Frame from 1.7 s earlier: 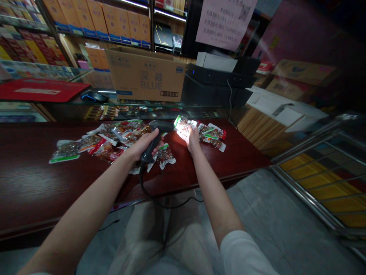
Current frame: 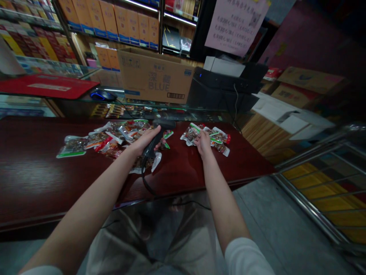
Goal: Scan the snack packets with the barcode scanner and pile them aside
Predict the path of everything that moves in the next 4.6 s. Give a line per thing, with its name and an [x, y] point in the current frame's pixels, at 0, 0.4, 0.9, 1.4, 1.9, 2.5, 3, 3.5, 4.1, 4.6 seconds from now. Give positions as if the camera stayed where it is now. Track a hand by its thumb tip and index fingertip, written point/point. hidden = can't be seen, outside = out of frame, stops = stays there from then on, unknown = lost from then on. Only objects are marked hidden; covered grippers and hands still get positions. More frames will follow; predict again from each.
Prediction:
black barcode scanner: [158, 134] [162, 136] [152, 134] [147, 131] [139, 124] [162, 136] [162, 134] [153, 132] [148, 129] [151, 128]
green-edged snack packet: [193, 134] [190, 134] [202, 133] hidden hidden hidden hidden hidden hidden hidden
clear packet of brown snack: hidden hidden hidden [162, 130] [174, 127] [191, 124] [190, 124] [206, 129] hidden hidden
green and white snack packet: hidden hidden hidden hidden hidden [175, 131] [175, 131] [175, 131] [169, 129] [192, 119]
left hand: [163, 125]/[166, 133] [167, 127]/[168, 138] [161, 129]/[159, 133] [154, 131]/[152, 134] [147, 122]/[149, 124] [168, 129]/[170, 140] [168, 129]/[169, 138] [157, 123]/[163, 130] [152, 118]/[158, 127] [155, 120]/[161, 129]
right hand: [201, 129]/[201, 131] [198, 128]/[198, 131] [202, 130]/[202, 128] [177, 133]/[177, 128] unknown

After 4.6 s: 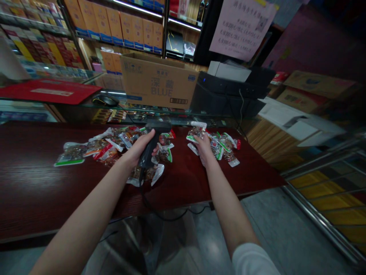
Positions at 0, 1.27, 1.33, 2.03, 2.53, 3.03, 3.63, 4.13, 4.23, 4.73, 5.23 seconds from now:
black barcode scanner: [152, 137] [158, 140] [154, 138] [141, 136] [157, 141] [158, 141] [139, 133] [143, 135] [146, 135] [167, 145] [150, 138]
green-edged snack packet: [164, 142] [164, 142] [164, 142] [164, 139] [188, 131] [188, 131] [218, 136] hidden hidden hidden hidden
red snack packet: [169, 135] [169, 135] [169, 135] [169, 135] [169, 135] [169, 135] [169, 135] [169, 132] [177, 131] [191, 141] [210, 134]
left hand: [156, 129]/[163, 138] [161, 132]/[167, 140] [158, 129]/[165, 137] [145, 123]/[154, 131] [163, 134]/[166, 142] [165, 135]/[168, 143] [144, 123]/[151, 130] [147, 125]/[154, 135] [151, 127]/[158, 135] [173, 139]/[175, 152] [159, 132]/[164, 140]

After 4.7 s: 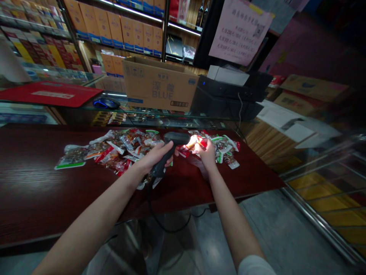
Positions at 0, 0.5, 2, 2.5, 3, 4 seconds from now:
black barcode scanner: [169, 148] [153, 141] [179, 156] [139, 140] [149, 146] [162, 153]
red snack packet: [193, 144] [211, 137] hidden hidden hidden hidden
green-edged snack packet: [166, 158] [166, 158] [203, 146] [216, 142] hidden hidden
clear white-edged snack packet: hidden hidden hidden [159, 158] [159, 158] [191, 144]
left hand: [175, 142]/[177, 154] [162, 135]/[165, 143] [188, 155]/[185, 160] [147, 137]/[143, 139] [155, 143]/[154, 145] [170, 152]/[169, 159]
right hand: [196, 144]/[199, 143] [212, 137]/[218, 134] [197, 150]/[206, 148] [210, 145]/[218, 137] [170, 154]/[174, 146] [183, 146]/[189, 139]

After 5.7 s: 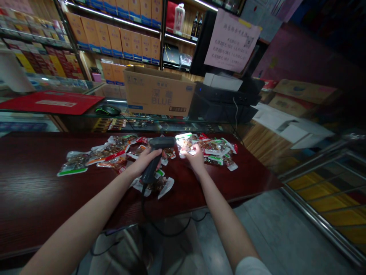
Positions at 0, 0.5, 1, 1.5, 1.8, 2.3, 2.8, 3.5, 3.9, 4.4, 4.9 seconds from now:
black barcode scanner: [156, 153] [152, 150] [150, 145] [155, 146] [159, 145] [164, 149] [147, 140] [143, 141] [145, 141] [161, 152] [162, 153]
green-edged snack packet: [185, 144] [206, 136] hidden hidden hidden hidden hidden hidden hidden hidden hidden
white-edged brown snack packet: [169, 153] [169, 153] [169, 153] [188, 138] [188, 136] [182, 139] [211, 142] [210, 144] [210, 144] [210, 144] hidden
clear packet of orange-brown snack: hidden hidden hidden hidden hidden hidden [161, 144] [160, 141] [184, 138] [194, 145] [205, 142]
left hand: [163, 150]/[164, 156] [158, 143]/[159, 151] [158, 137]/[156, 141] [162, 143]/[158, 145] [166, 145]/[162, 145] [169, 151]/[166, 152] [156, 143]/[151, 141] [152, 140]/[147, 140] [155, 140]/[150, 140] [169, 152]/[165, 151] [170, 153]/[167, 151]
right hand: [184, 151]/[191, 150] [204, 140]/[210, 137] [175, 149]/[180, 144] [185, 141]/[190, 141] [185, 141]/[189, 135] [178, 144]/[180, 134] [218, 140]/[221, 138] [157, 145]/[166, 140] [184, 143]/[188, 138] [192, 150]/[196, 141] [202, 146]/[201, 142]

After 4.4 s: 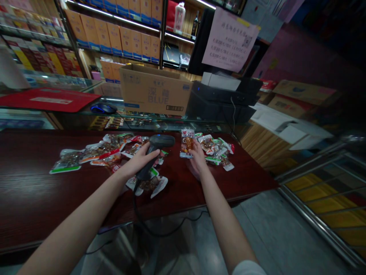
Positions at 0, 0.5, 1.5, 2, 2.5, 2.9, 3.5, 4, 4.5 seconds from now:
black barcode scanner: [154, 150] [156, 152] [165, 159] [130, 141] [120, 142] [134, 146] [148, 141] [160, 148] [160, 151]
clear packet of orange-brown snack: [187, 144] [197, 141] [194, 147] [209, 136] hidden hidden hidden hidden hidden
green-edged snack packet with yellow label: [146, 180] [146, 180] [146, 180] [146, 180] [146, 180] [147, 162] [187, 147] [191, 144] [189, 146]
left hand: [162, 150]/[159, 150] [164, 151]/[161, 150] [170, 161]/[170, 162] [142, 136]/[138, 137] [127, 137]/[125, 137] [140, 143]/[141, 143] [156, 138]/[155, 140] [168, 146]/[166, 147] [167, 149]/[166, 152]
right hand: [188, 149]/[192, 140] [197, 145]/[197, 142] [188, 147]/[190, 151] [214, 140]/[213, 136] [154, 184]/[157, 149] [150, 166]/[154, 153] [195, 140]/[189, 143] [188, 147]/[191, 142] [191, 152]/[187, 153]

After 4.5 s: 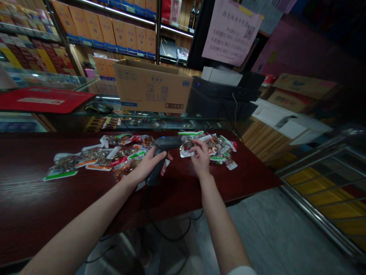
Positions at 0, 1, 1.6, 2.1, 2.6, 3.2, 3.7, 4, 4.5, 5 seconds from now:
black barcode scanner: [161, 154] [131, 145] [131, 146] [150, 149] [159, 156] [151, 150] [131, 146] [133, 146] [141, 146] [157, 152]
green-edged snack packet with yellow label: [191, 147] [217, 143] hidden hidden hidden hidden hidden hidden hidden hidden
green and white snack packet: hidden [147, 159] [147, 159] [185, 150] [184, 153] [202, 139] [215, 138] [213, 138] hidden hidden
orange-striped snack packet: [160, 165] [160, 165] [160, 165] [160, 165] [160, 165] [160, 165] [160, 165] [157, 168] [187, 145] [186, 144]
left hand: [169, 152]/[168, 154] [143, 136]/[137, 139] [142, 139]/[138, 141] [158, 146]/[157, 149] [166, 153]/[163, 156] [159, 145]/[157, 149] [140, 137]/[136, 139] [143, 138]/[139, 141] [152, 141]/[148, 144] [165, 149]/[162, 152]
right hand: [194, 152]/[189, 153] [217, 146]/[215, 143] [157, 158]/[163, 151] [185, 153]/[189, 148] [184, 157]/[188, 150] [203, 143]/[207, 138] [211, 139]/[213, 133] [162, 169]/[168, 160] [187, 146]/[192, 142] [187, 142]/[187, 143]

